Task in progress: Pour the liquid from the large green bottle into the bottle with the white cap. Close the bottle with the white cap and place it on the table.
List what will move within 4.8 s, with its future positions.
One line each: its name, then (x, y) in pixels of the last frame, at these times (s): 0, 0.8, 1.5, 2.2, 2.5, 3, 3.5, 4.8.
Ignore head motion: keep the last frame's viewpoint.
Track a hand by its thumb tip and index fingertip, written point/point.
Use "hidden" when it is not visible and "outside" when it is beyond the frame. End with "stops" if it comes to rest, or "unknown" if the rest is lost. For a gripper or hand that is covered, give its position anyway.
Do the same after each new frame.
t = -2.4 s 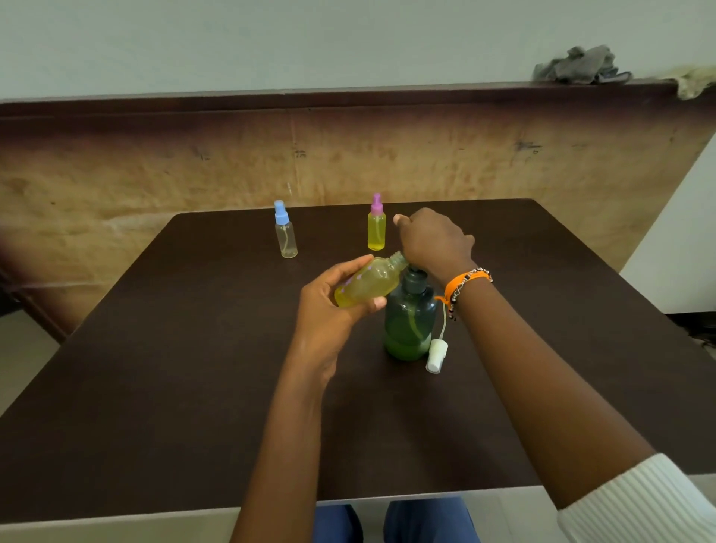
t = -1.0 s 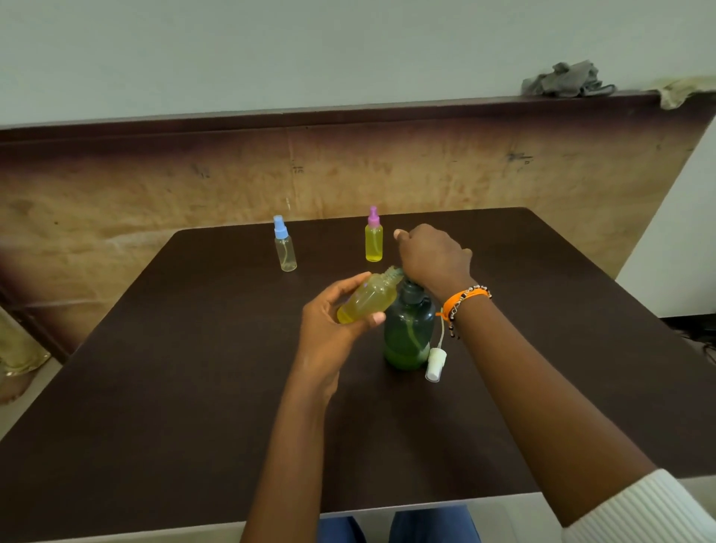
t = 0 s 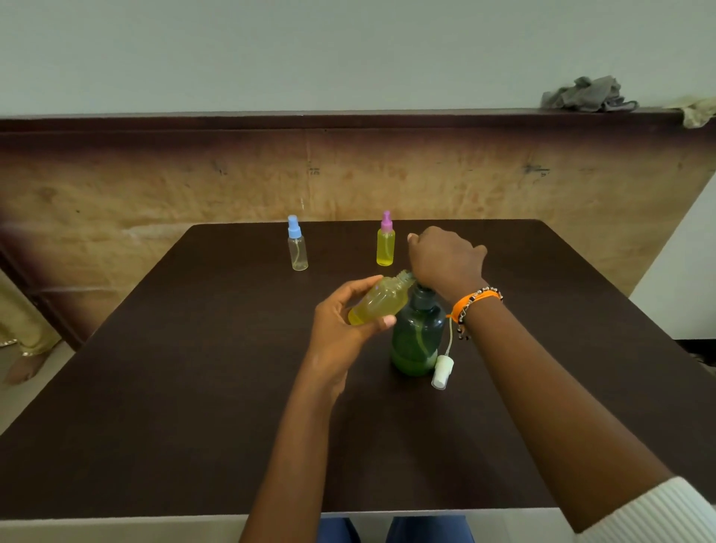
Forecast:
small clear bottle with purple label: (380, 300) (383, 302) (385, 298) (387, 301) (389, 302) (373, 322) (375, 346) (357, 279)
white spray cap with tube: (443, 371) (443, 371) (443, 371) (443, 371) (443, 371) (443, 371) (440, 374) (455, 206)
left hand: (393, 322)/(382, 279) (397, 324)/(386, 283) (398, 320)/(387, 279) (400, 322)/(389, 284) (402, 320)/(392, 281) (383, 328)/(380, 304) (388, 357)/(378, 327) (376, 295)/(355, 250)
right hand: (414, 234)/(419, 251) (420, 240)/(423, 254) (411, 227)/(419, 245) (417, 236)/(419, 253) (419, 231)/(422, 255) (450, 209)/(430, 240) (442, 354)/(452, 350) (463, 215)/(431, 199)

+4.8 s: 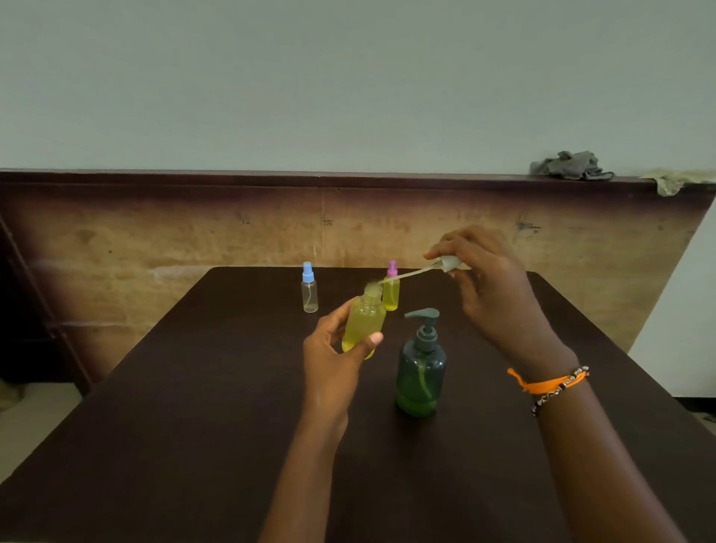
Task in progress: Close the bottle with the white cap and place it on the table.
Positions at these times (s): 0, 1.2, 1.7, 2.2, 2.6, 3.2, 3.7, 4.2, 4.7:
small clear bottle with purple label: (365, 321) (387, 322) (384, 313) (383, 314) (364, 307) (370, 302) (356, 308) (325, 309) (346, 296)
white spray cap with tube: (447, 263) (402, 267) (396, 260) (382, 253) (375, 255) (376, 249) (360, 248) (320, 265) (354, 271)
left hand: (382, 336)/(364, 296) (404, 324)/(396, 295) (396, 318)/(391, 284) (385, 306)/(395, 295) (384, 307)/(366, 276) (390, 296)/(384, 283) (367, 288)/(391, 300) (308, 282)/(330, 283) (312, 289)/(320, 294)
right hand: (456, 269)/(429, 256) (402, 285)/(383, 275) (379, 259)/(369, 251) (370, 260)/(364, 260) (355, 260)/(373, 279) (364, 254)/(369, 272) (353, 251)/(343, 269) (331, 291)/(324, 284) (336, 306)/(351, 285)

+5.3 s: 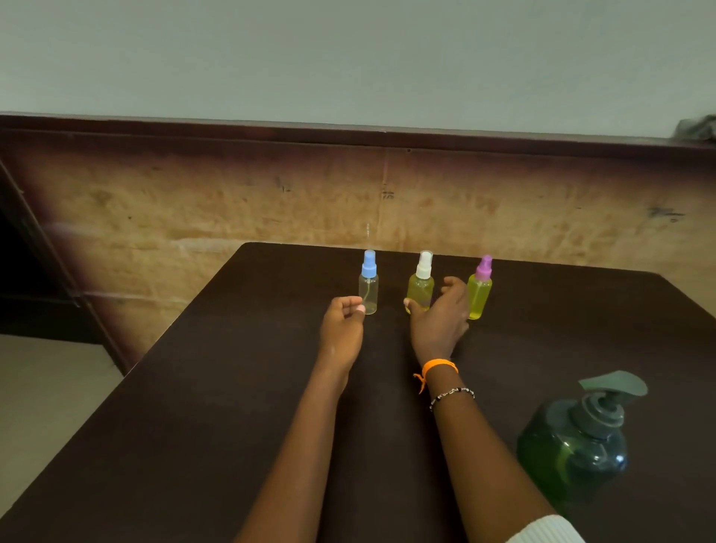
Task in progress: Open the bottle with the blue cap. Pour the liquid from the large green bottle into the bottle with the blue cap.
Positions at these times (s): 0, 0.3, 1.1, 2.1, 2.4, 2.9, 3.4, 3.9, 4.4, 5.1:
small slim clear bottle: (368, 294) (368, 294) (412, 358) (628, 425) (612, 414) (594, 388) (557, 397) (509, 427) (517, 437) (523, 416)
blue spray cap with tube: (369, 264) (369, 264) (407, 302) outside outside outside outside (627, 471) (610, 491) (649, 519)
left hand: (358, 304)/(361, 296) (348, 302)/(349, 291) (426, 349)/(428, 334) outside outside/(692, 385) (670, 405)/(650, 346) (614, 441)/(600, 370) (543, 451)/(544, 408) (553, 458)/(547, 418) (561, 433)/(551, 390)
right hand: (410, 301)/(443, 281) (354, 304)/(383, 262) (436, 372)/(431, 344) outside/(675, 296) outside/(672, 233) outside/(688, 246) outside (594, 439)/(606, 449) (583, 449)/(604, 465) (594, 286)/(581, 316)

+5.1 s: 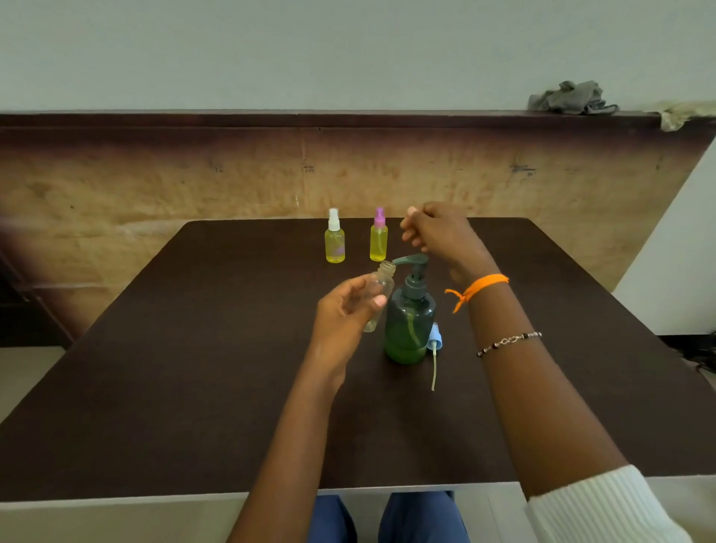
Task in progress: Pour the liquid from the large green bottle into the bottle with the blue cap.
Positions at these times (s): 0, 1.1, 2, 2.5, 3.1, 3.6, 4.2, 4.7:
small slim clear bottle: (376, 298) (372, 281) stops
left hand: (385, 296)/(382, 273) (383, 293)/(377, 259) (388, 287)/(381, 259) stops
right hand: (412, 208)/(402, 227) (404, 233)/(402, 252) (406, 238)/(405, 255) (404, 230)/(402, 248) (404, 231)/(399, 251) (399, 230)/(395, 254) (399, 227)/(399, 253) (399, 236)/(398, 257)

